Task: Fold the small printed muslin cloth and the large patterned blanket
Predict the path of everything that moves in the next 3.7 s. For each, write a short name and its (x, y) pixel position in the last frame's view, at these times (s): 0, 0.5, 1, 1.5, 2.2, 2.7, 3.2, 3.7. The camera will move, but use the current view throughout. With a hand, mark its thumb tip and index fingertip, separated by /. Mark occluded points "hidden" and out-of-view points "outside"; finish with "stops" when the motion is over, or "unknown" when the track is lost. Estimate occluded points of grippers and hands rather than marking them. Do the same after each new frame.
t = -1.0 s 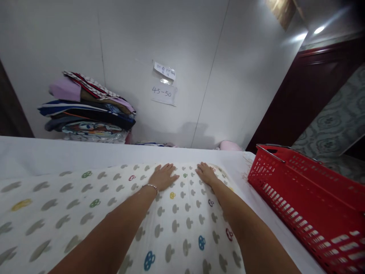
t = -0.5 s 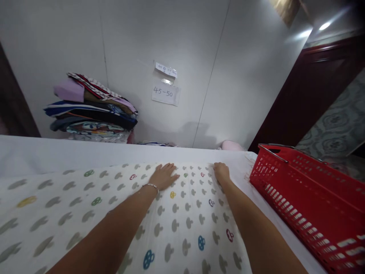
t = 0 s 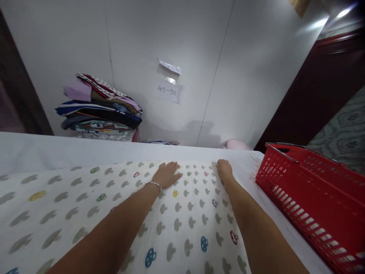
white mushroom-print muslin cloth: (123, 208) (117, 209) (118, 210) (108, 215) (108, 215) (108, 215) (109, 203) (107, 200)
right hand: (220, 165)/(218, 165) (220, 164)/(218, 164) (218, 163)/(217, 163) (206, 168)/(206, 163) (211, 185)/(212, 178) outside/(286, 262) outside outside

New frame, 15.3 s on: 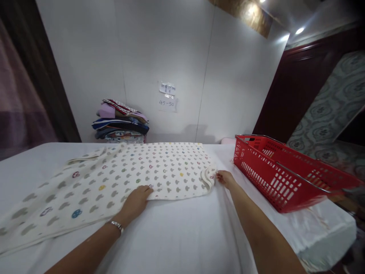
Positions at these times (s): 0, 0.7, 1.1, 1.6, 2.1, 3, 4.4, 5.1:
white mushroom-print muslin cloth: (131, 169) (127, 171) (126, 183) (127, 181) (140, 180) (144, 179) (135, 182) (130, 184)
left hand: (143, 199)/(154, 191) (139, 202)/(154, 193) (129, 243)/(145, 231) (219, 200)/(216, 201) (241, 201)/(242, 200) (246, 222)/(247, 215) (233, 224)/(239, 224) (208, 228)/(211, 231)
right hand: (217, 171)/(218, 173) (230, 182)/(234, 181) (245, 221)/(245, 218) (245, 216)/(246, 217) (248, 214)/(248, 218) (249, 217)/(249, 218) (250, 213)/(250, 218) (254, 218)/(253, 210)

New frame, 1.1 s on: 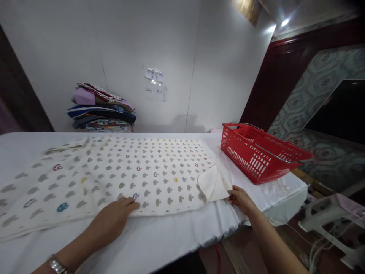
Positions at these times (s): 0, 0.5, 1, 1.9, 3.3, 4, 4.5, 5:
white mushroom-print muslin cloth: (117, 167) (118, 166) (132, 163) (136, 163) (126, 166) (120, 169) stops
left hand: (125, 218)/(139, 208) (206, 178)/(204, 179) (225, 177)/(226, 176) (228, 193)/(229, 188) (218, 195)/(222, 195) (197, 200)/(199, 202) (191, 199)/(192, 203) (190, 204)/(192, 208)
right hand: (227, 192)/(228, 190) (228, 188)/(228, 189) (230, 186)/(230, 189) (231, 188)/(231, 189) (232, 185)/(231, 190) (235, 189)/(234, 183) (234, 190)/(233, 188) (234, 190)/(233, 187)

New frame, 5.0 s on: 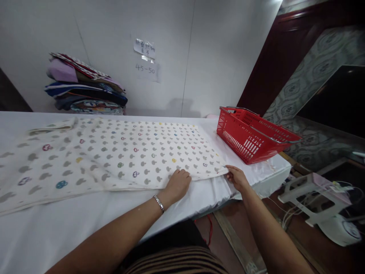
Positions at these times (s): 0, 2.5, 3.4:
white mushroom-print muslin cloth: (114, 151) (143, 160) (139, 159)
left hand: (187, 181)/(188, 184) (113, 198)/(123, 193) (95, 207)/(107, 205)
right hand: (228, 169)/(226, 167) (202, 194)/(198, 187) (182, 194)/(175, 195)

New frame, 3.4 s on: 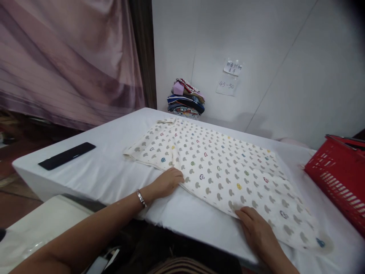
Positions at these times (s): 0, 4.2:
white mushroom-print muslin cloth: (212, 160) (187, 147)
left hand: (179, 181)/(185, 184) (114, 149)/(110, 158)
right hand: (244, 218)/(235, 214) (168, 191)/(158, 188)

